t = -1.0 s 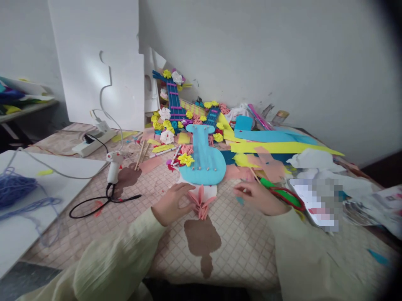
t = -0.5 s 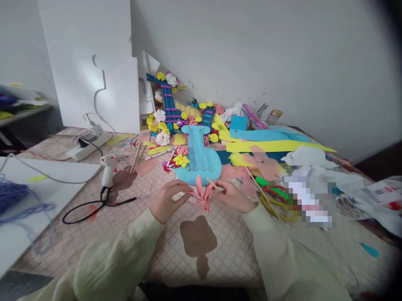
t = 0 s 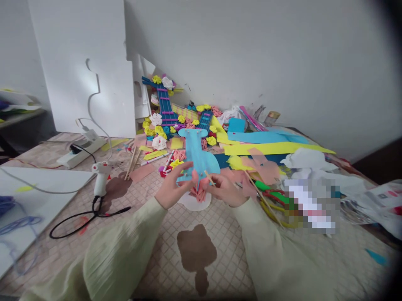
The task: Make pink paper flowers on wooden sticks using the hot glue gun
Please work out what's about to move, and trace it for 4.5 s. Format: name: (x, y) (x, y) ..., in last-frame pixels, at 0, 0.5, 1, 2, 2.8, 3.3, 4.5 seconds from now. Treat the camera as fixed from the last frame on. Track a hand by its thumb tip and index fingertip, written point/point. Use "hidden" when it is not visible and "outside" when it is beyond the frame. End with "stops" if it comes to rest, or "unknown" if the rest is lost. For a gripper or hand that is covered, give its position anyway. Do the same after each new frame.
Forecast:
pink paper flower: (199, 187) (196, 193) (197, 198) (198, 199) (196, 195) (196, 196) (196, 202)
short wooden stick: (209, 178) (211, 193) (210, 197) (210, 195) (210, 188) (209, 186) (195, 193)
left hand: (194, 182)/(193, 167) (193, 198)/(196, 188) (195, 203)/(198, 190) (196, 201)/(202, 196) (200, 200)/(195, 201) (196, 196)/(194, 198) (197, 197)/(199, 198)
right hand: (203, 186)/(205, 187) (204, 200)/(204, 190) (202, 208)/(206, 200) (202, 198)/(204, 197) (201, 196)/(200, 186) (201, 195)/(202, 191) (204, 194)/(197, 191)

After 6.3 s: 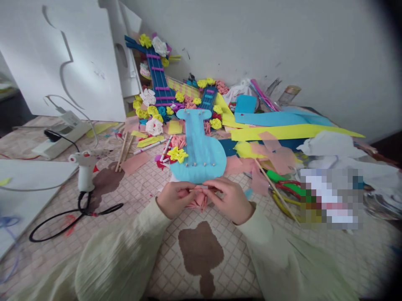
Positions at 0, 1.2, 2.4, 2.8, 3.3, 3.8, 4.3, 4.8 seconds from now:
pink paper flower: (199, 199) (196, 194) (192, 197) (194, 191) (193, 195) (195, 186) (194, 182) (191, 184)
short wooden stick: (199, 189) (204, 190) (207, 193) (211, 192) (209, 195) (212, 190) stops
left hand: (199, 192)/(201, 193) (195, 194)/(199, 190) (194, 185)/(192, 190) (195, 186)/(194, 181) (200, 192)/(196, 195) (196, 184)/(193, 180) (203, 194)/(198, 183) (199, 192)/(195, 186)
right hand: (205, 189)/(202, 187) (206, 191)/(205, 186) (202, 194)/(202, 196) (204, 192)/(204, 194) (201, 197)/(204, 197) (206, 190)/(208, 190) (209, 185)/(213, 184) (208, 188)/(210, 189)

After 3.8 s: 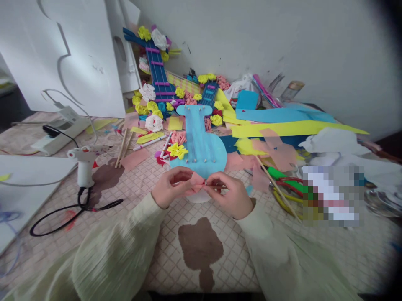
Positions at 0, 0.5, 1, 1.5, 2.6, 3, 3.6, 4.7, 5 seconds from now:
white hot glue gun: (84, 163) (84, 163) (84, 163) (84, 163) (84, 163) (84, 163) (69, 182) (185, 223) (186, 223)
left hand: (196, 180)/(193, 176) (203, 190)/(198, 179) (199, 187)/(195, 182) (200, 187)/(198, 185) (180, 176)/(178, 165) (78, 174)/(68, 177) (95, 195)/(97, 186) (167, 230)/(174, 220) (168, 229)/(172, 222)
right hand: (206, 186)/(208, 186) (209, 181)/(214, 180) (208, 184)/(210, 185) (207, 184)/(207, 186) (209, 182)/(206, 182) (209, 182)/(207, 183) (207, 184)/(204, 184) stops

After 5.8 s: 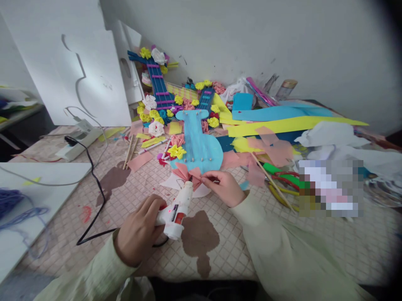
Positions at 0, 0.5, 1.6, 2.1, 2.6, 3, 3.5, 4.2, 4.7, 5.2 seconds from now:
pink paper flower: (190, 175) (190, 175) (189, 177) (189, 178) (189, 178) (188, 179) (189, 176) (186, 182) stops
short wooden stick: (210, 178) (210, 178) (209, 179) (208, 179) (208, 179) (208, 180) (210, 177) (206, 178) (203, 181) (200, 182)
white hot glue gun: (177, 212) (177, 211) (175, 215) (93, 180) (92, 164) (93, 167) stops
left hand: (160, 219)/(166, 212) (159, 218)/(165, 211) (161, 222)/(170, 210) (113, 188)/(114, 185) (108, 171)/(101, 176) (107, 198)/(103, 182) (194, 178)/(197, 171) (187, 182)/(190, 181) (186, 181)/(190, 185) (187, 181)/(191, 186)

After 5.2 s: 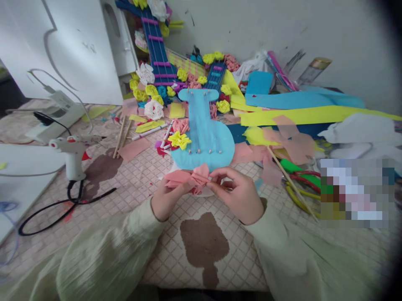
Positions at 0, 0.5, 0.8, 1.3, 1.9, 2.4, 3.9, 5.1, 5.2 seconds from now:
pink paper flower: (192, 180) (193, 180) (193, 180) (192, 180) (186, 179) (192, 189) (199, 186) (196, 195) (196, 195)
short wooden stick: (209, 181) (206, 181) (206, 181) (207, 181) (204, 184) (222, 186) (238, 178) (225, 192) (225, 192)
left hand: (194, 180)/(199, 186) (196, 182)/(200, 188) (196, 182)/(201, 189) (196, 182)/(201, 189) (194, 182)/(193, 186) (205, 196)/(202, 186) (184, 178)/(193, 168) (200, 193)/(204, 195) (198, 192)/(201, 194)
right hand: (210, 183)/(210, 179) (208, 184)/(213, 172) (208, 184)/(212, 173) (208, 183)/(212, 175) (207, 186)/(208, 181) (209, 188)/(209, 185) (213, 184)/(212, 176) (207, 194)/(204, 183) (207, 193)/(203, 182)

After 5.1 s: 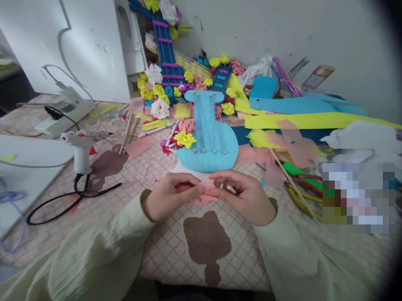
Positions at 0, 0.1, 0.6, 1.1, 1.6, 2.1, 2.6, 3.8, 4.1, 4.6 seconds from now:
pink paper flower: (202, 191) (202, 191) (201, 193) (202, 200) (202, 202) (201, 202) (201, 193) (199, 191) (198, 191) (195, 190)
short wooden stick: (231, 190) (230, 190) (205, 180) (203, 189) (201, 189) (200, 190) (204, 185) (213, 176) (212, 177) (209, 182)
left hand: (207, 190)/(210, 192) (205, 189)/(207, 191) (205, 188)/(211, 188) (210, 197)/(214, 196) (208, 197)/(211, 195) (204, 194)/(207, 193) (203, 194)/(206, 186) (212, 201)/(216, 189) stops
right hand: (213, 191)/(209, 180) (213, 191)/(209, 180) (217, 184)/(207, 176) (213, 189)/(207, 182) (213, 191)/(203, 190) (212, 192)/(203, 188) (214, 187)/(210, 188) (222, 179)/(219, 182) (218, 182)/(219, 182) (212, 188)/(218, 188)

